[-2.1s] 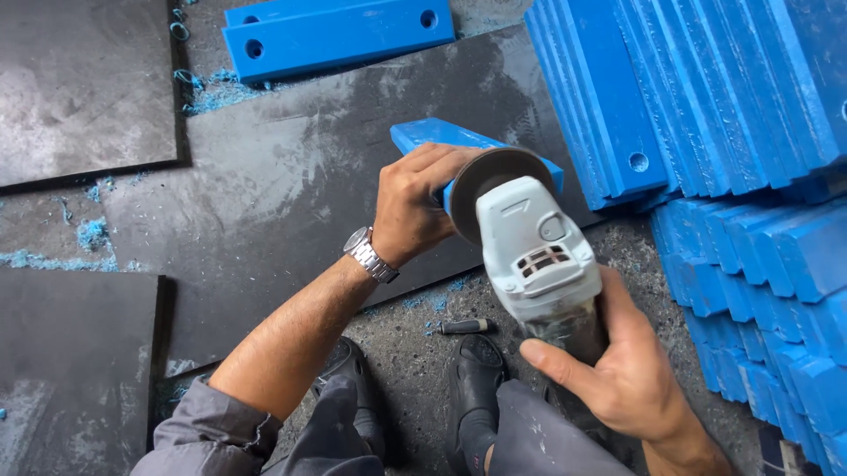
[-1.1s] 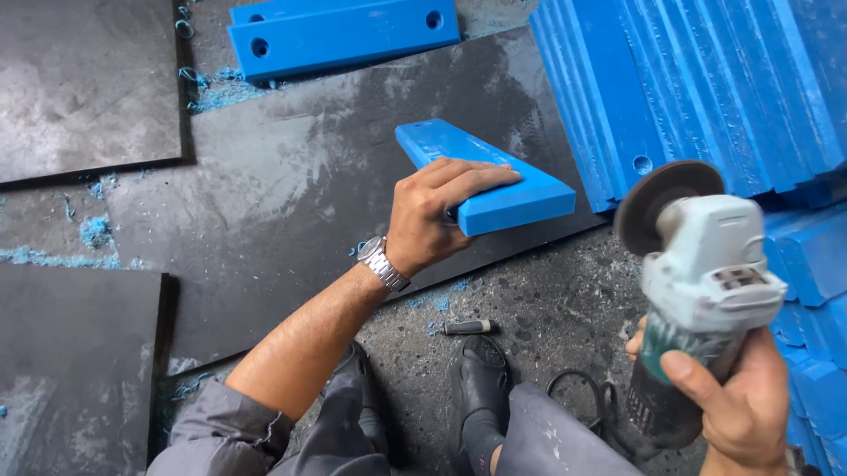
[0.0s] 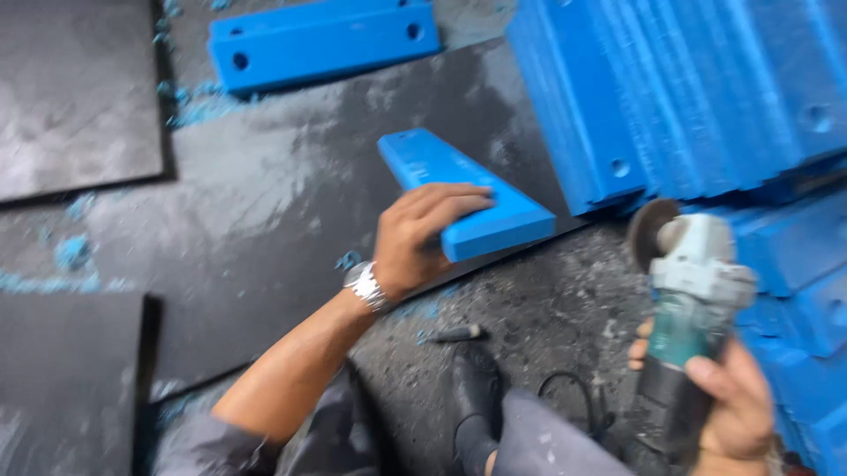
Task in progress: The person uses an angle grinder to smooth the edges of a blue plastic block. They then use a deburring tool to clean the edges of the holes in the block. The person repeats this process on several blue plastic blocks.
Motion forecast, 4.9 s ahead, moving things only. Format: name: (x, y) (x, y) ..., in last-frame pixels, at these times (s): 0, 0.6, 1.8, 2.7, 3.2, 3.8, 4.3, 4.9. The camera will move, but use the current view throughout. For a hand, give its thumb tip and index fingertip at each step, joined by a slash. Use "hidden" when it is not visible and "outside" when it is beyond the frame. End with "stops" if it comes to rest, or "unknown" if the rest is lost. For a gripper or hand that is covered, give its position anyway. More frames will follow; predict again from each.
angle grinder: (688, 317) (540, 300) (577, 304) (577, 316) stops
deburring tool: (454, 335) (454, 335) (454, 335) (437, 328) (479, 260) (417, 289) (440, 299) (462, 237)
blue plastic block with two holes: (461, 182) (394, 129) (364, 255) (368, 270) (369, 271) (368, 273) (401, 254) (381, 261)
left hand: (479, 237)/(484, 201) (385, 150)/(374, 90) (350, 277)/(359, 243) (341, 303)/(345, 254) (342, 303)/(346, 256) (341, 304)/(344, 258) (402, 296)/(404, 259) (347, 309)/(331, 311)
right hand: (684, 358)/(667, 303) (537, 350)/(562, 299) (562, 340)/(571, 308) (445, 351)/(445, 335) (488, 273)/(494, 265) (425, 309)/(427, 301) (464, 303)/(459, 298) (484, 253)/(489, 242)

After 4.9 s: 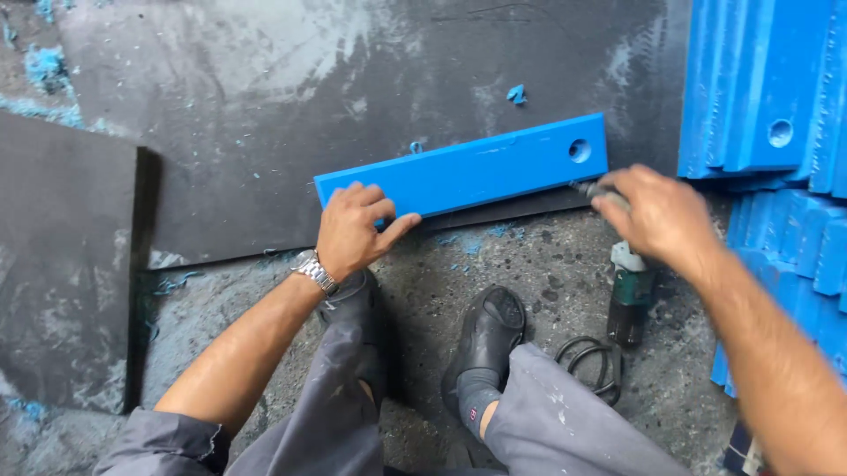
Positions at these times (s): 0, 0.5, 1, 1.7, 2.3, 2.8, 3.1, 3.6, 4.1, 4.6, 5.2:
deburring tool: (602, 193) (591, 158) (586, 165) (578, 137) (561, 172) (471, 161) (484, 163) (492, 160) (501, 157) (519, 294) (572, 244)
blue plastic block with two holes: (461, 176) (453, 176) (442, 170) (446, 164) (476, 169) (549, 144) (547, 148) (541, 142) (544, 134) (568, 143) (587, 173)
left hand: (409, 225)/(387, 221) (405, 225)/(420, 155) (429, 211)/(418, 139) (429, 206)/(420, 133) (388, 223)/(368, 152) (436, 213)/(422, 137) (434, 215)/(421, 139) (440, 204)/(417, 139) (437, 211)/(418, 138) (462, 165)/(460, 161) (445, 249)/(451, 188)
right hand: (596, 204)/(604, 188) (588, 164)/(593, 146) (584, 168)/(601, 170) (595, 137)/(607, 124) (549, 177)/(553, 162) (471, 175)/(472, 161) (478, 176)/(486, 167) (431, 177)/(430, 166) (511, 167)/(525, 164) (517, 307)/(512, 288) (579, 211)/(555, 222)

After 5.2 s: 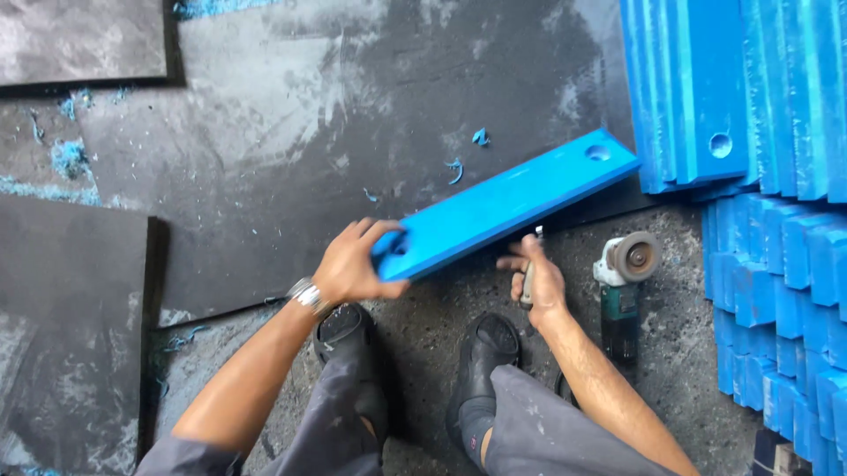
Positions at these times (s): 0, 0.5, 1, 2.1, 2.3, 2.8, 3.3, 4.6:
angle grinder: (622, 291) (622, 291) (622, 291) (622, 291) (622, 291) (622, 291) (622, 291) (603, 283)
deburring tool: (531, 271) (584, 108) (558, 213) (702, 150) (695, 139) (598, 228) (563, 263) (511, 303)
blue plastic block with two holes: (506, 205) (439, 124) outside outside outside hidden hidden hidden
blue plastic block with two holes: (712, 66) (712, 66) (712, 66) (713, 49) (707, 42) (538, 130) (405, 221) (429, 206)
left hand: (401, 286)/(401, 229) (301, 225)/(307, 157) (380, 215)/(378, 193) (486, 301)/(473, 287) (501, 290)/(489, 278) (481, 234)/(457, 199) (373, 233)/(375, 214) (395, 221)/(382, 205)
right hand: (526, 240)/(509, 252) (561, 88)/(565, 105) (547, 201)/(537, 217) (661, 167)/(749, 150) (657, 159)/(745, 140) (581, 265)/(569, 243) (531, 259)/(546, 257) (603, 305)/(588, 298)

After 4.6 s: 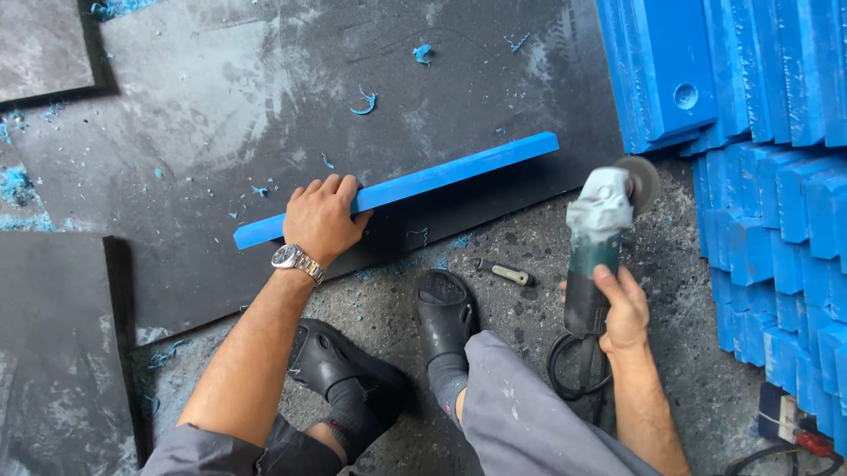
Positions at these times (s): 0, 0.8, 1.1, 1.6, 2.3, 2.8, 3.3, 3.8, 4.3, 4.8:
angle grinder: (598, 245) (598, 194) (596, 195) (519, 216) (617, 207) (532, 214) (539, 216) (487, 225) (434, 233) (461, 226)
blue plastic block with two holes: (400, 188) (395, 191) (393, 189) (394, 188) (389, 193) (381, 195) (375, 192) (427, 177) (434, 165) (399, 175)
left hand: (368, 207)/(350, 193) (362, 213)/(351, 198) (365, 214)/(350, 197) (361, 215)/(353, 192) (365, 217)/(350, 200) (364, 217)/(350, 200) (324, 231)/(303, 216) (375, 209)/(375, 188) (355, 221)/(341, 197) (344, 221)/(331, 196)
right hand: (599, 269)/(586, 261) (575, 217)/(583, 202) (575, 217)/(581, 205) (501, 246)/(517, 222) (609, 219)/(604, 208) (520, 230)/(529, 210) (530, 240)/(532, 222) (481, 245)/(487, 227) (435, 256)/(448, 231) (452, 247)/(462, 223)

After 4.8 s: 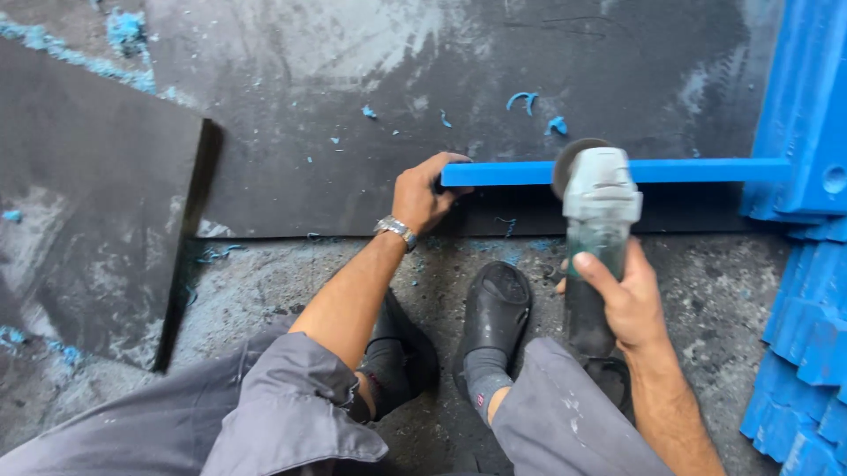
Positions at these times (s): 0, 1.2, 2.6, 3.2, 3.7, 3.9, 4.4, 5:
angle grinder: (598, 238) (617, 247) (573, 262) (555, 261) (593, 275) (599, 268) (576, 271) (672, 270)
blue plastic block with two holes: (619, 171) (614, 171) (618, 173) (619, 175) (631, 179) (615, 171) (563, 180) (556, 183)
left hand: (465, 187)/(466, 159) (467, 186)/(463, 158) (470, 187)/(470, 157) (463, 190)/(472, 160) (477, 198)/(482, 167) (479, 190)/(481, 166) (440, 196)/(439, 176) (439, 200)/(447, 170)
right hand: (587, 255)/(593, 235) (604, 263)/(609, 244) (560, 287)/(560, 251) (545, 280)/(542, 254) (579, 293)/(576, 264) (585, 286)/(581, 258) (563, 291)/(565, 253) (664, 278)/(651, 267)

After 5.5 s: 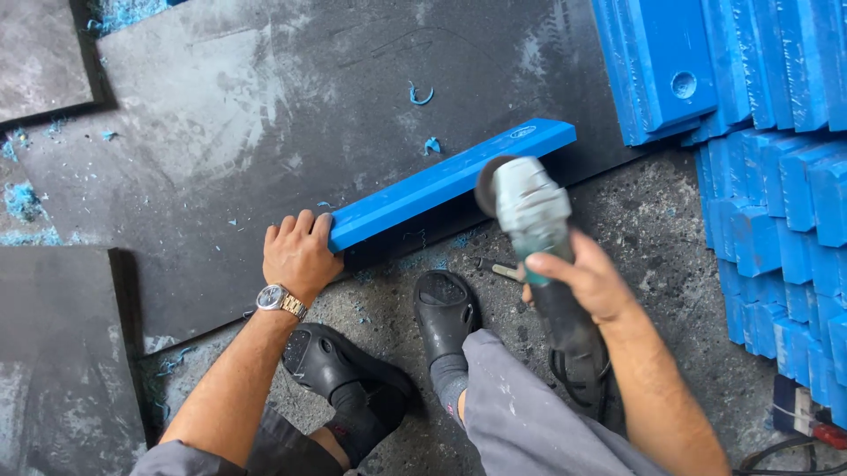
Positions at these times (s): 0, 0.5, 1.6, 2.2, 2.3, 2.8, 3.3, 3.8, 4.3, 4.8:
angle grinder: (540, 241) (658, 211) (801, 389) (784, 407) (773, 407) (697, 407) (721, 439) outside outside (655, 290)
blue plastic block with two holes: (434, 186) (432, 179) (570, 244) (554, 234) (549, 234) (536, 229) (572, 230) (571, 227) (591, 85) (425, 218)
left hand: (334, 248)/(327, 220) (336, 246)/(324, 221) (584, 297)/(625, 269) (580, 296)/(604, 254) (580, 301)/(604, 261) (571, 295)/(602, 260) (608, 296)/(640, 265) (597, 298)/(642, 274) (523, 126)/(514, 81) (478, 220)/(488, 192)
right hand: (533, 259)/(526, 237) (647, 218)/(637, 208) (749, 456)/(745, 348) outside/(723, 364) outside/(714, 368) outside/(657, 387) outside/(692, 400) outside/(774, 380) outside/(820, 371) (625, 304)/(628, 287)

